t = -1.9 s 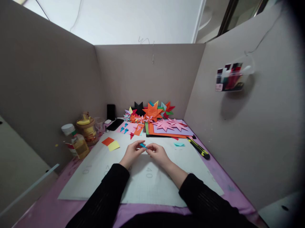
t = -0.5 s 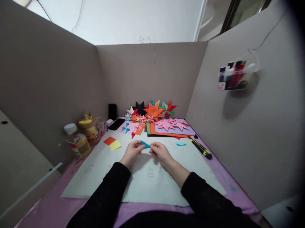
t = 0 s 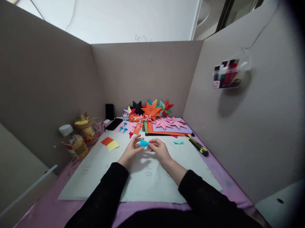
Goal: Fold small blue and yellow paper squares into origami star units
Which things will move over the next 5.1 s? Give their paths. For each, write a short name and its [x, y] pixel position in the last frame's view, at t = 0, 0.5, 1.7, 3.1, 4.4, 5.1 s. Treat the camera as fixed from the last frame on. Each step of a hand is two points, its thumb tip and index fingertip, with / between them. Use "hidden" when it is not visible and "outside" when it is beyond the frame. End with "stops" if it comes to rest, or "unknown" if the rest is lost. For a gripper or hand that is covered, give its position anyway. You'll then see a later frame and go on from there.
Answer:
left hand: [144, 148]/[141, 136] [145, 146]/[143, 144] [143, 146]/[145, 149] [144, 144]/[146, 146] [144, 145]/[144, 144] [142, 142]/[139, 138]
right hand: [149, 144]/[150, 143] [148, 146]/[148, 147] [149, 148]/[150, 147] [151, 145]/[151, 145] [152, 143]/[154, 140] [147, 148]/[149, 150]

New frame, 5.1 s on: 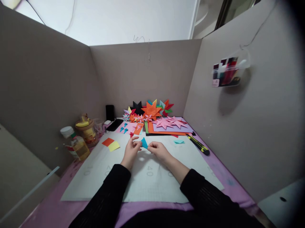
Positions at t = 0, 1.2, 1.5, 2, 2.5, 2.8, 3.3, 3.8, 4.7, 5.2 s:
blue origami paper: [144, 144] [151, 145] [151, 148] [150, 145] [148, 146] [148, 146] [150, 145] [149, 144] [150, 146] [151, 146]
left hand: [142, 143]/[139, 138] [146, 146]/[146, 147] [148, 149]/[147, 149] [146, 147]/[144, 148] [146, 148]/[143, 147] [144, 147]/[145, 146] [147, 148]/[147, 146] [145, 146]/[146, 145] [143, 147]/[145, 145] [146, 148]/[147, 147]
right hand: [148, 149]/[149, 151] [151, 146]/[150, 145] [154, 147]/[149, 147] [150, 144]/[149, 147] [149, 146]/[147, 146] [149, 147]/[148, 144] [150, 148]/[150, 142] [148, 146]/[149, 140] [149, 147]/[149, 145] [148, 148]/[148, 145]

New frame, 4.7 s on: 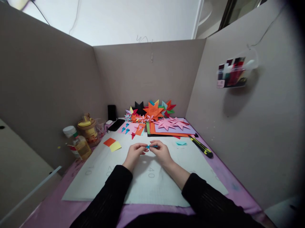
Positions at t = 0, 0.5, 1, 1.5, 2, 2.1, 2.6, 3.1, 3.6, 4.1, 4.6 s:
right hand: [151, 147]/[150, 146] [150, 149]/[150, 146] [150, 147]/[150, 147] [150, 146]/[151, 147] [149, 148]/[150, 149] [150, 147]/[151, 150] [153, 144]/[155, 147] [153, 144]/[156, 141] [149, 145]/[151, 148] [152, 145]/[152, 145] [153, 148]/[153, 145]

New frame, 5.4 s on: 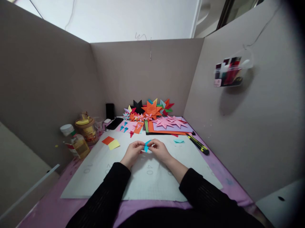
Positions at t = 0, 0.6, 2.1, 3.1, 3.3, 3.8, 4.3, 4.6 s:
left hand: [145, 147]/[145, 145] [145, 146]/[147, 144] [147, 147]/[145, 144] [145, 146]/[144, 152] [146, 147]/[145, 153] [147, 149]/[147, 150] [145, 147]/[147, 145] [146, 148]/[147, 145]
right hand: [149, 147]/[148, 146] [149, 147]/[149, 146] [151, 146]/[154, 143] [148, 147]/[149, 146] [148, 148]/[150, 150] [149, 148]/[149, 146] stops

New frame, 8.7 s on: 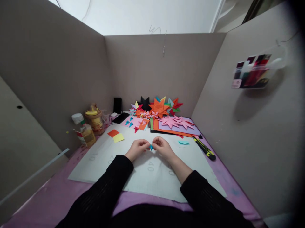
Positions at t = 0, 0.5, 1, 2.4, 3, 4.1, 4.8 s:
blue origami paper: [151, 148] [149, 143] [150, 142] [150, 143] [149, 145] [154, 139] [151, 142]
right hand: [152, 144]/[154, 142] [153, 143]/[152, 143] [153, 142]/[151, 142] [152, 143]/[151, 145] [152, 143]/[152, 142] [157, 139]/[161, 138] [154, 140]/[157, 141]

